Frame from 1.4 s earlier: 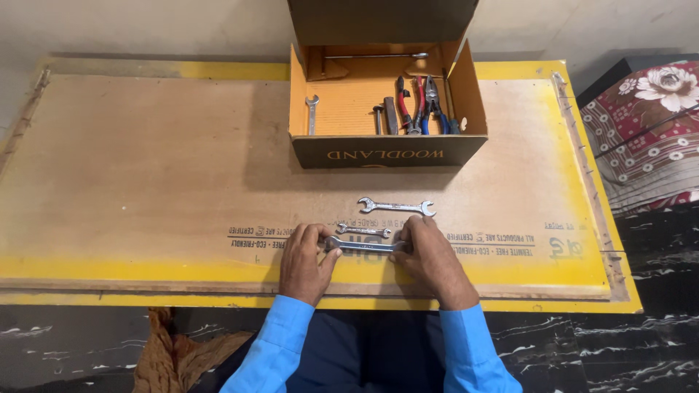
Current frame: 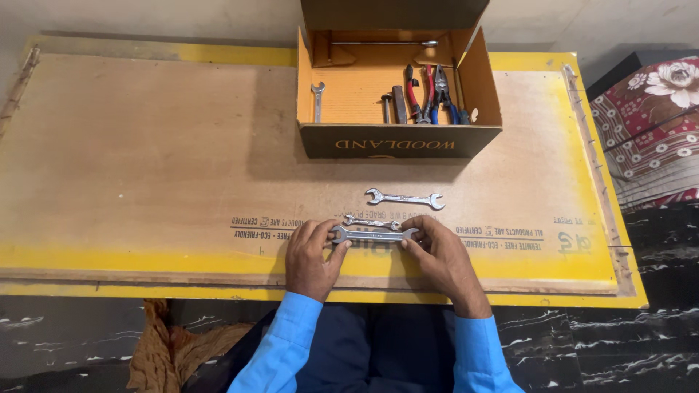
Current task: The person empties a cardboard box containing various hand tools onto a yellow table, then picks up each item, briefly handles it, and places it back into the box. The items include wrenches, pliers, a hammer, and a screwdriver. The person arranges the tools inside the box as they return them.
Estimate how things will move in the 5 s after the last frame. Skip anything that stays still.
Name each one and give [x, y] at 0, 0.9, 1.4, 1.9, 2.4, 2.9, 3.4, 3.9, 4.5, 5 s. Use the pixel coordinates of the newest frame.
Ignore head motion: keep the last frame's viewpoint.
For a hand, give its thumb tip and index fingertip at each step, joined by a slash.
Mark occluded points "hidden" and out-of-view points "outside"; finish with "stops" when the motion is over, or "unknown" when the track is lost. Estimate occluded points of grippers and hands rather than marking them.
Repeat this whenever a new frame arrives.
large silver open-end wrench: [375, 236] [375, 233] [376, 235] [375, 234] [374, 234] [369, 231] [366, 229] [367, 230] [372, 228] [383, 210]
left hand: [348, 244]/[338, 221] [350, 242]/[337, 222] [349, 243]/[337, 223] [351, 244]/[337, 223] [352, 243]/[336, 223] [342, 230]/[334, 230] [333, 225]/[329, 218] [343, 235]/[333, 222] [350, 239]/[343, 235] [356, 233]/[367, 234]
right hand: [403, 242]/[403, 230] [397, 247]/[405, 228] [398, 246]/[412, 226] [399, 245]/[414, 226] [399, 245]/[412, 228] [400, 231]/[403, 234] [400, 229]/[397, 218] [398, 236]/[400, 219] [399, 228]/[402, 211] [378, 222]/[373, 217]

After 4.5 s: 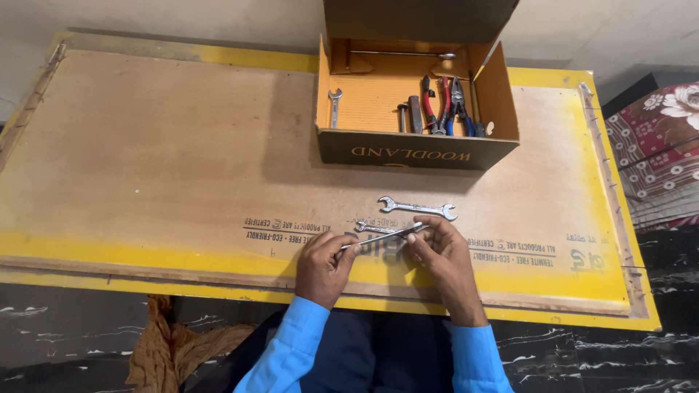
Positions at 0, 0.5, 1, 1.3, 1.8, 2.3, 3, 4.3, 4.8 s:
large silver open-end wrench: [382, 237] [395, 219] [400, 131] [368, 78] [355, 116] [347, 119] [347, 113] stops
left hand: [360, 247]/[353, 243] [368, 241]/[378, 243] [358, 194]/[362, 186] [330, 149]/[302, 124] [341, 159]/[310, 131] [341, 160]/[310, 131] [342, 165]/[313, 134] [376, 218]/[371, 194] [375, 217]/[372, 193]
right hand: [409, 238]/[412, 221] [390, 232]/[384, 226] [394, 143]/[396, 134] [364, 76]/[365, 79] [357, 115]/[359, 119] [349, 125]/[355, 122] [419, 173]/[422, 165] [432, 218]/[438, 211] [436, 204]/[430, 208]

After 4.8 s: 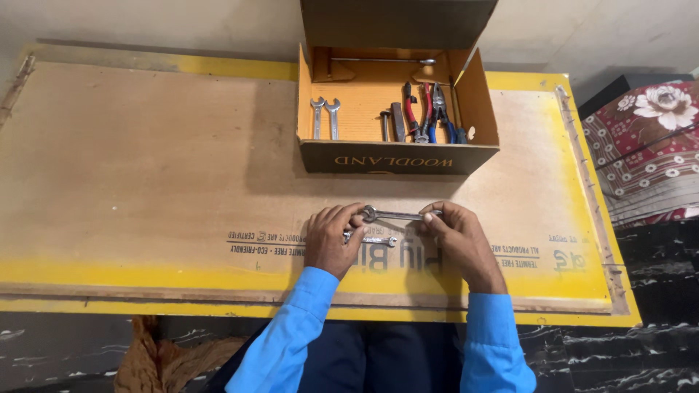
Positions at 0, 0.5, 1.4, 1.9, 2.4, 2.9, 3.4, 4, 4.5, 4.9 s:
medium silver open-end wrench: [399, 215] [390, 215] [391, 215] [386, 216] stops
left hand: [364, 230]/[360, 206] [365, 228]/[358, 201] [367, 227]/[356, 206] [367, 223]/[356, 214] [360, 220]/[355, 212] [350, 215]/[355, 212] [359, 225]/[356, 215] [363, 222]/[355, 219] [354, 215]/[347, 229] [355, 217]/[348, 229]
right hand: [424, 215]/[419, 219] [419, 213]/[413, 215] [418, 223]/[413, 203] [421, 217]/[411, 209] [423, 210]/[412, 224] [421, 209]/[412, 224] [417, 211]/[411, 223] [416, 216]/[408, 212] [417, 211]/[412, 224] [419, 210]/[413, 224]

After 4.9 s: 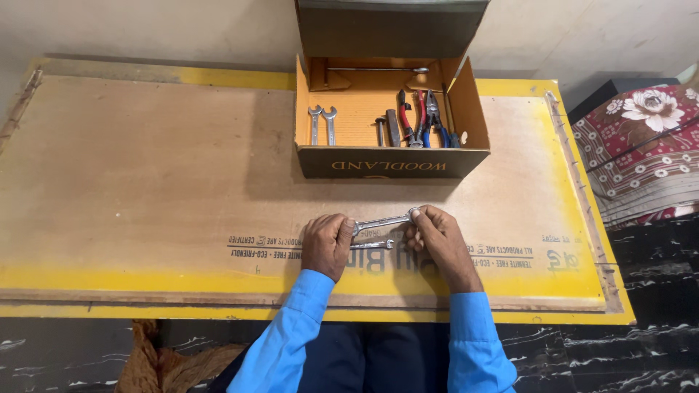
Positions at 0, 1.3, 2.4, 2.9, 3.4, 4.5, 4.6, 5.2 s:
medium silver open-end wrench: [382, 222] [396, 180] [350, 134] [345, 130] stops
left hand: [352, 219]/[346, 231] [339, 215]/[344, 237] [341, 215]/[345, 229] [343, 216]/[346, 228] [347, 252]/[345, 231] [342, 258]/[343, 248] [345, 256]/[343, 250] [351, 261]/[349, 247]
right hand: [414, 211]/[409, 225] [408, 168]/[400, 165] [348, 130]/[350, 130] [344, 101]/[351, 98] [384, 254]/[389, 238] [390, 252]/[393, 249] [386, 255]/[389, 249] [387, 240]/[386, 245]

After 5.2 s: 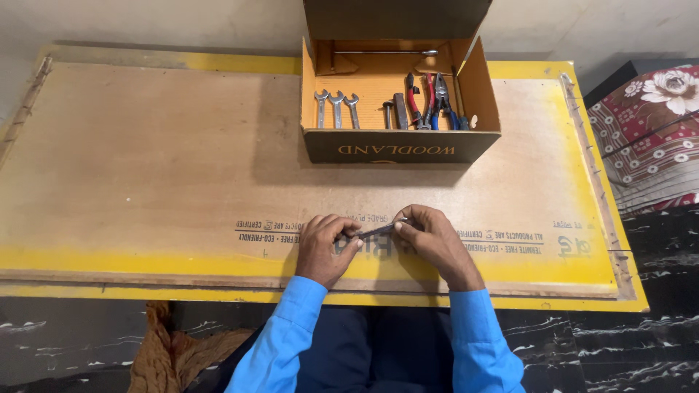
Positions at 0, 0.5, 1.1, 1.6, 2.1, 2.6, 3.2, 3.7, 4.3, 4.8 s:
small silver open-end wrench: [376, 230] [375, 230] [374, 219] [372, 217] [374, 218] [367, 226] [384, 181] [365, 91] [363, 125] [364, 127]
left hand: [358, 244]/[356, 231] [357, 240]/[355, 237] [349, 216]/[349, 213] [354, 218]/[351, 217] [352, 215]/[350, 223] [354, 217]/[351, 221] [335, 186]/[318, 175] [330, 160]/[298, 137] stops
right hand: [394, 224]/[393, 229] [392, 222]/[391, 224] [388, 227]/[384, 218] [393, 215]/[385, 220] [399, 213]/[390, 215] [383, 232]/[379, 230] [393, 197]/[390, 200] [369, 105]/[370, 111] [366, 126]/[371, 130] [367, 132]/[368, 132]

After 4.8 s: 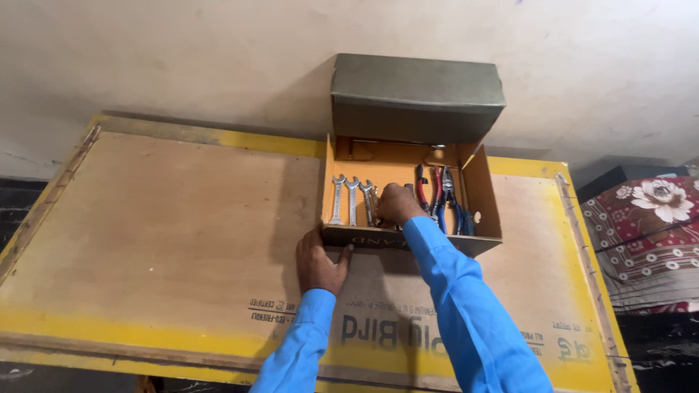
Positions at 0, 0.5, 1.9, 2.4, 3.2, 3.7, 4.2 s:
large silver open-end wrench: [352, 203] [352, 203] [349, 198] [354, 194] [365, 187] [391, 261] [400, 268]
right hand: [380, 212]/[381, 210] [378, 213]/[379, 213] [351, 201]/[359, 198] [341, 210]/[355, 207] [355, 175]/[359, 190] [398, 268]/[393, 261] [390, 270]/[397, 267]

